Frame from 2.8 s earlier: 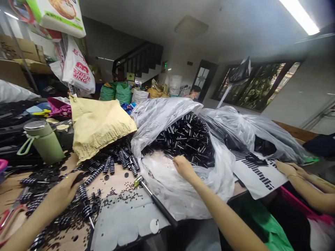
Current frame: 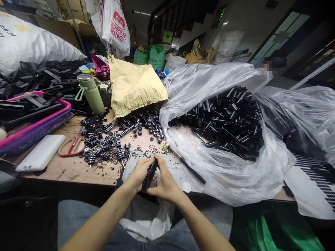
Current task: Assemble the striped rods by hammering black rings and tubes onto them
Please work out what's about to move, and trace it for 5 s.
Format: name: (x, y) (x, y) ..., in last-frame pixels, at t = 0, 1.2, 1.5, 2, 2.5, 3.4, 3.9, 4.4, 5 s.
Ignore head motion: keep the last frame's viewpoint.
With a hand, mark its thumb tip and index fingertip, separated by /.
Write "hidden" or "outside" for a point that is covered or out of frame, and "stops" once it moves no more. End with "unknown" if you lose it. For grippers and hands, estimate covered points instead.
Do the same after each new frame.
hammer with yellow-green head and black handle: (184, 164) (168, 175) (153, 179) (168, 162) (167, 161) (177, 166) (185, 171) stops
black and silver striped rod: (147, 176) (149, 166) (143, 171) hidden hidden hidden hidden hidden hidden
black plastic tube: (151, 174) (155, 166) (141, 171) hidden hidden hidden hidden hidden hidden
black and silver striped rod: hidden hidden hidden hidden hidden (149, 156) (149, 157) (137, 166) (143, 169)
black plastic tube: hidden hidden hidden hidden hidden (163, 153) (153, 170) (164, 175) (154, 174)
left hand: (156, 158)/(156, 163) (147, 171)/(155, 165) (162, 186)/(159, 167) (163, 194)/(168, 184) (119, 135)/(120, 133) (161, 149)/(158, 148) (157, 159)/(155, 159) (140, 167)/(139, 162) (147, 154)/(151, 151)
right hand: (149, 190)/(155, 155) (176, 177)/(177, 185) (160, 181)/(159, 187) (172, 164)/(176, 170) (168, 165)/(169, 158) (165, 152)/(162, 155) (151, 180)/(156, 151) (159, 182)/(168, 161) (149, 197)/(157, 154)

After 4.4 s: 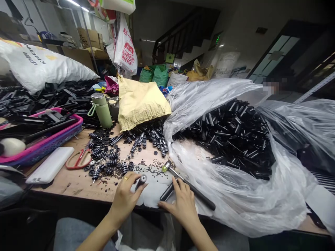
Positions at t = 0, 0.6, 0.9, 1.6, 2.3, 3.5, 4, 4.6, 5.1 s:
hammer with yellow-green head and black handle: (188, 185) (188, 185) (188, 185) (181, 181) (152, 197) (189, 193) stops
black and silver striped rod: (140, 182) (147, 185) (149, 190) (153, 183) hidden hidden hidden hidden hidden
black plastic tube: (167, 192) (158, 191) (154, 188) (159, 183) (142, 187) hidden hidden hidden hidden
black and silver striped rod: hidden hidden hidden hidden hidden (146, 166) (149, 177) (145, 174) (149, 189)
black plastic tube: hidden hidden hidden hidden hidden (204, 153) (159, 178) (165, 194) (154, 191)
left hand: (144, 183)/(143, 178) (151, 169)/(155, 166) (155, 171)/(158, 172) (150, 187)/(158, 180) (161, 199)/(163, 181) (157, 162)/(154, 159) (158, 180)/(155, 177) (150, 172)/(151, 166) (152, 170)/(156, 172)
right hand: (163, 201)/(172, 177) (153, 218)/(161, 170) (151, 208)/(156, 169) (182, 181)/(184, 185) (155, 199)/(157, 205) (204, 150)/(201, 156) (154, 196)/(160, 163) (160, 209)/(169, 177) (149, 221)/(158, 171)

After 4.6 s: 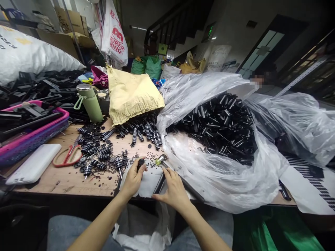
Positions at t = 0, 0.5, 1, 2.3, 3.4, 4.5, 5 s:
hammer with yellow-green head and black handle: (182, 180) (182, 180) (182, 180) (182, 180) (171, 178) (160, 167) (159, 166)
black and silver striped rod: (140, 165) (144, 180) (143, 183) (142, 179) (146, 171) hidden hidden
black plastic tube: (160, 183) (149, 181) (147, 180) (147, 176) (154, 169) hidden hidden
left hand: (145, 163)/(146, 158) (146, 161)/(151, 163) (150, 161)/(152, 166) (151, 162)/(152, 168) (147, 177)/(155, 169) (128, 164)/(130, 153) (111, 134)/(110, 132)
right hand: (155, 197)/(163, 167) (144, 208)/(152, 161) (144, 196)/(150, 160) (140, 197)/(151, 161) (176, 183)/(177, 189) (165, 170)/(169, 166) (165, 171)/(169, 166)

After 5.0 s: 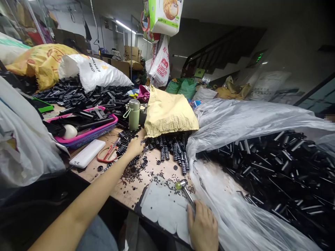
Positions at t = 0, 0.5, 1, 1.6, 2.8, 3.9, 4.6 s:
hammer with yellow-green head and black handle: (192, 201) (229, 228) (229, 228) (229, 228) (229, 228) (210, 213) (212, 225)
black and silver striped rod: hidden hidden (171, 199) (173, 194) (173, 207) (173, 205) (172, 204)
black plastic tube: hidden hidden (206, 159) (179, 214) (189, 223) (181, 206) (182, 206)
right hand: (190, 208)/(195, 203) (209, 188)/(207, 185) (214, 159)/(213, 162) (171, 234)/(180, 190) (178, 249)/(198, 200) (194, 211)/(197, 198) (212, 236)/outside

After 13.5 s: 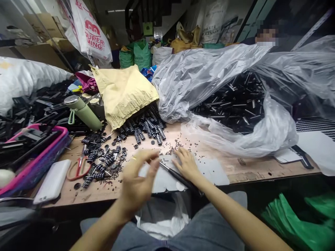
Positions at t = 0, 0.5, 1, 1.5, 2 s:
black plastic tube: hidden hidden (170, 179) (162, 191) (172, 166)
left hand: (163, 174)/(166, 165) (200, 190)/(201, 201) (172, 189)/(175, 197) (158, 192)/(166, 185) (135, 139)/(134, 139)
right hand: (172, 162)/(173, 153) (175, 158)/(178, 165) (183, 166)/(167, 165) (172, 191)/(157, 178) (165, 173)/(174, 155)

